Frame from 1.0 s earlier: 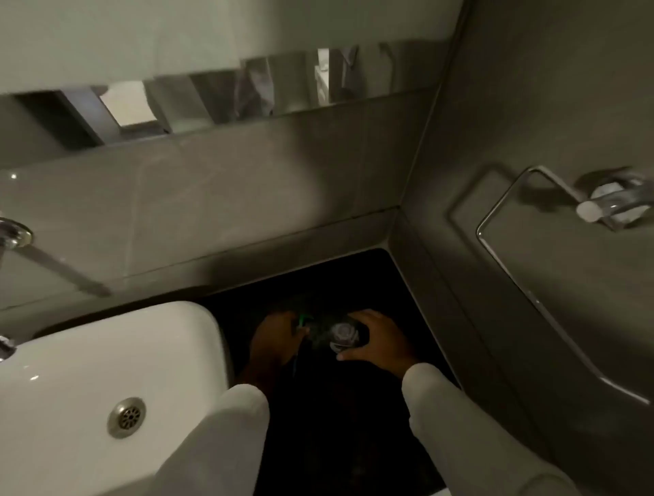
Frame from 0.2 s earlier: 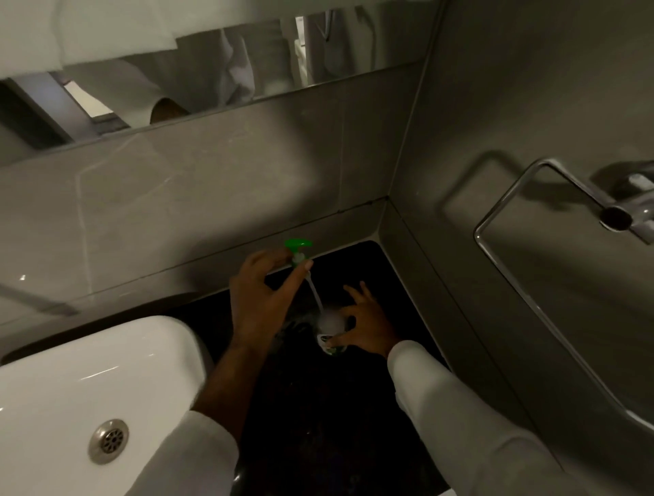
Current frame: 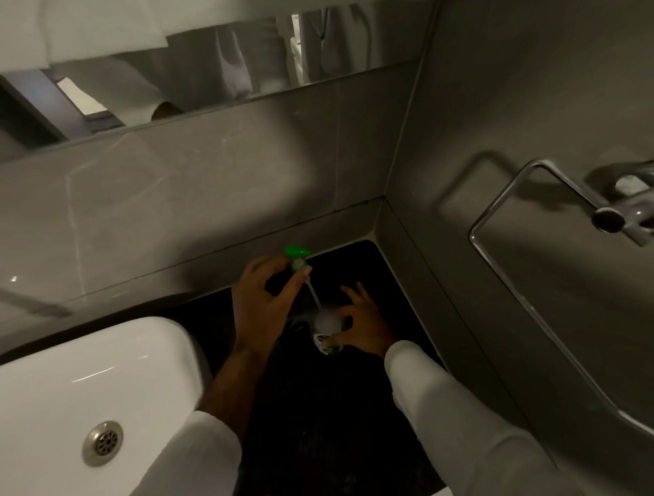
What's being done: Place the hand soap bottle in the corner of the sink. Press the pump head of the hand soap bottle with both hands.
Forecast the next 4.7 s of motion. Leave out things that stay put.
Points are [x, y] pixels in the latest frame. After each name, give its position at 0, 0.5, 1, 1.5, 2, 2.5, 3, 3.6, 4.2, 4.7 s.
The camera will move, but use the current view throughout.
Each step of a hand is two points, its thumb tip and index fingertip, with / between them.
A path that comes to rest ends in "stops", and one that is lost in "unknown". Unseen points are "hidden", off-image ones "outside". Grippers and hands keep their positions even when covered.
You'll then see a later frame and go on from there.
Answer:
green soap pump head with tube: [298, 259] [325, 308] [325, 305] [327, 306] [324, 313] [324, 310] [326, 315] [321, 315] [327, 326] [337, 345]
left hand: [303, 270]/[293, 262] [321, 319]/[319, 305] [324, 318]/[322, 291] [333, 321]/[319, 295] [329, 324]/[319, 312] [330, 320]/[325, 311] [338, 330]/[329, 303] [332, 323]/[331, 300] [334, 316]/[318, 319] [343, 333]/[333, 334]
right hand: [322, 345]/[327, 325] [323, 344]/[327, 319] [324, 341]/[328, 318] [324, 342]/[327, 317] [324, 344]/[328, 320] [325, 343]/[330, 319] [328, 345]/[330, 321] [325, 346]/[323, 316] [327, 350]/[324, 320] [326, 358]/[328, 327]

